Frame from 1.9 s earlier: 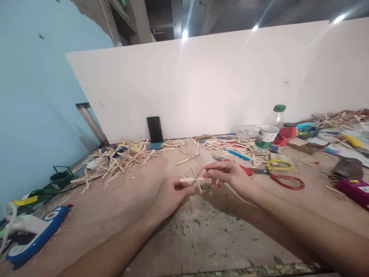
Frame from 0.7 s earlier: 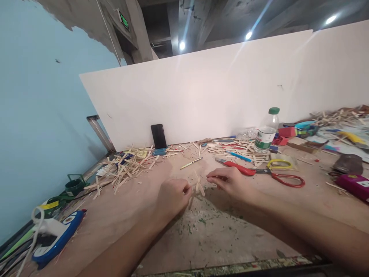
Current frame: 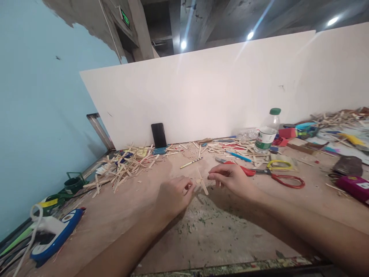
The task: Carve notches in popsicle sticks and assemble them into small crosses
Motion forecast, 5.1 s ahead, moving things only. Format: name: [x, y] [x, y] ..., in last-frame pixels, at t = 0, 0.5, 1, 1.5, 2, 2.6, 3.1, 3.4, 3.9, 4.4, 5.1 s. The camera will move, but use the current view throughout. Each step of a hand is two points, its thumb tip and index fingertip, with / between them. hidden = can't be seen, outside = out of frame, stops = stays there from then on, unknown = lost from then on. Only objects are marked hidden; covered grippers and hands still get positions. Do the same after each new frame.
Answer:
small popsicle stick cross: [201, 184] [201, 191] [201, 191] [198, 184] [200, 188] [202, 189] [194, 181] [200, 182] [205, 175] [200, 179] [201, 178]
slim carving knife: hidden hidden [211, 179] hidden hidden hidden [225, 178] stops
left hand: [196, 186]/[191, 189] [198, 182]/[197, 189] [197, 184]/[198, 190] [193, 178]/[192, 176] [197, 181]/[195, 181] [197, 183]/[199, 189] [193, 183]/[197, 183] [200, 193]/[205, 191] [190, 177]/[194, 174] [194, 185]/[192, 192] [197, 186]/[195, 188]
right hand: [206, 175]/[207, 176] [204, 183]/[206, 186] [205, 182]/[207, 185] [206, 175]/[205, 175] [205, 178]/[206, 180] [205, 177]/[207, 180] [201, 189]/[203, 193] [194, 199]/[199, 204] [204, 185]/[206, 185] [202, 191]/[209, 197] [202, 189]/[208, 194]

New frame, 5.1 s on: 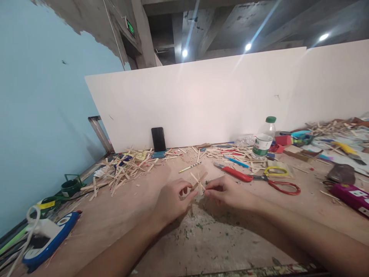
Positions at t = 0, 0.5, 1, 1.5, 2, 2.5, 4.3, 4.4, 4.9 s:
small popsicle stick cross: [199, 182] [193, 178] [150, 133] hidden hidden hidden hidden hidden hidden
left hand: [195, 191]/[193, 192] [196, 188]/[192, 190] [154, 143]/[150, 142] [135, 152]/[130, 149] [170, 178]/[168, 172] [177, 184]/[174, 190] [183, 185]/[178, 189] [182, 185]/[177, 190] [184, 169]/[184, 168]
right hand: [200, 194]/[206, 199] [201, 184]/[200, 188] [202, 194]/[201, 201] [201, 196]/[212, 207] [208, 136]/[209, 133] [205, 146]/[206, 144] [204, 149]/[206, 144] [206, 148]/[208, 144] [192, 168]/[194, 166]

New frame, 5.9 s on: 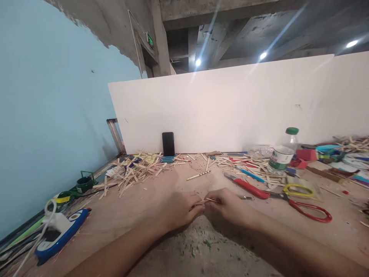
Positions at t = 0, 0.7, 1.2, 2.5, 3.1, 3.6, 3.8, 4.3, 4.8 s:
small bunch of popsicle sticks: [204, 202] [201, 204] [201, 205] [199, 209] [202, 208] [203, 207] [202, 206] [203, 199] [203, 197]
left hand: [203, 208]/[199, 208] [194, 211]/[189, 206] [197, 213]/[191, 209] [200, 214]/[194, 210] [199, 216]/[196, 210] [200, 212]/[196, 210] [198, 209]/[193, 210] [197, 207]/[193, 203] [199, 203]/[203, 204]
right hand: [199, 205]/[204, 208] [202, 209]/[201, 203] [203, 209]/[205, 207] [204, 209]/[206, 205] [203, 210]/[205, 205] [201, 212]/[203, 210] [202, 213]/[205, 209] [203, 205]/[205, 202] [203, 198]/[195, 197]

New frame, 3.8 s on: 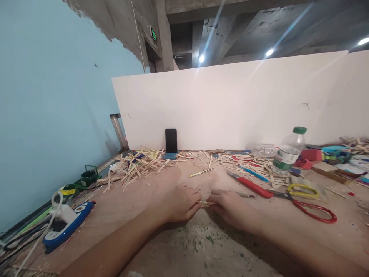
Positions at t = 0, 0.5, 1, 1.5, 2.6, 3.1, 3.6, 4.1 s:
yellow pencil: [201, 172] [201, 172] [201, 172] [201, 172] [201, 172] [201, 172] [200, 172] [227, 167]
small bunch of popsicle sticks: [206, 203] [206, 197] [207, 195] [207, 192] [205, 209] [206, 208] [205, 212] [206, 205]
left hand: [202, 206]/[196, 207] [201, 204]/[196, 201] [203, 200]/[206, 202] [205, 193]/[199, 203] [205, 210]/[194, 215] [205, 207]/[193, 212] [201, 209]/[190, 215] [205, 203]/[198, 209]
right hand: [206, 210]/[208, 207] [206, 202]/[208, 200] [207, 196]/[199, 194] [208, 194]/[201, 191] [210, 212]/[211, 206] [217, 193]/[217, 186] [203, 178]/[202, 170] [214, 171]/[214, 172]

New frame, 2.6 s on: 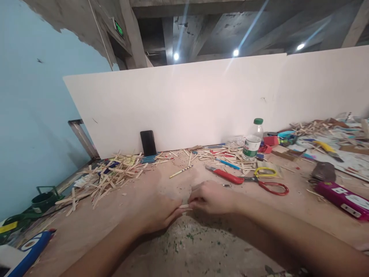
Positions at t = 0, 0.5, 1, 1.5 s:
yellow pencil: [181, 172] [181, 172] [180, 171] [203, 163]
right hand: [190, 209]/[190, 204] [196, 189]/[196, 182] [184, 176]/[182, 169] [191, 169]/[192, 169]

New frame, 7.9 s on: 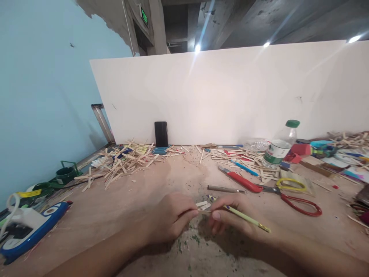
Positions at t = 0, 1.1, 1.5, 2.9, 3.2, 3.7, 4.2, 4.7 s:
yellow pencil: [239, 214] [236, 214] [236, 225] [236, 237] [233, 233] [231, 242] [242, 243] [239, 227]
single popsicle stick: [204, 212] [202, 215] [205, 217] [205, 223] [204, 219] [203, 219] stops
left hand: [199, 209]/[194, 222] [203, 217]/[202, 227] [207, 221]/[205, 233] [205, 219]/[196, 231] [201, 221]/[201, 230] [203, 235]/[197, 240] [204, 231]/[200, 248] [191, 211]/[191, 222]
right hand: [211, 213]/[209, 221] [208, 213]/[205, 218] [207, 216]/[205, 228] [209, 223]/[209, 238] [205, 220]/[203, 228] [207, 231]/[208, 246] [210, 235]/[227, 251] [209, 214]/[216, 233]

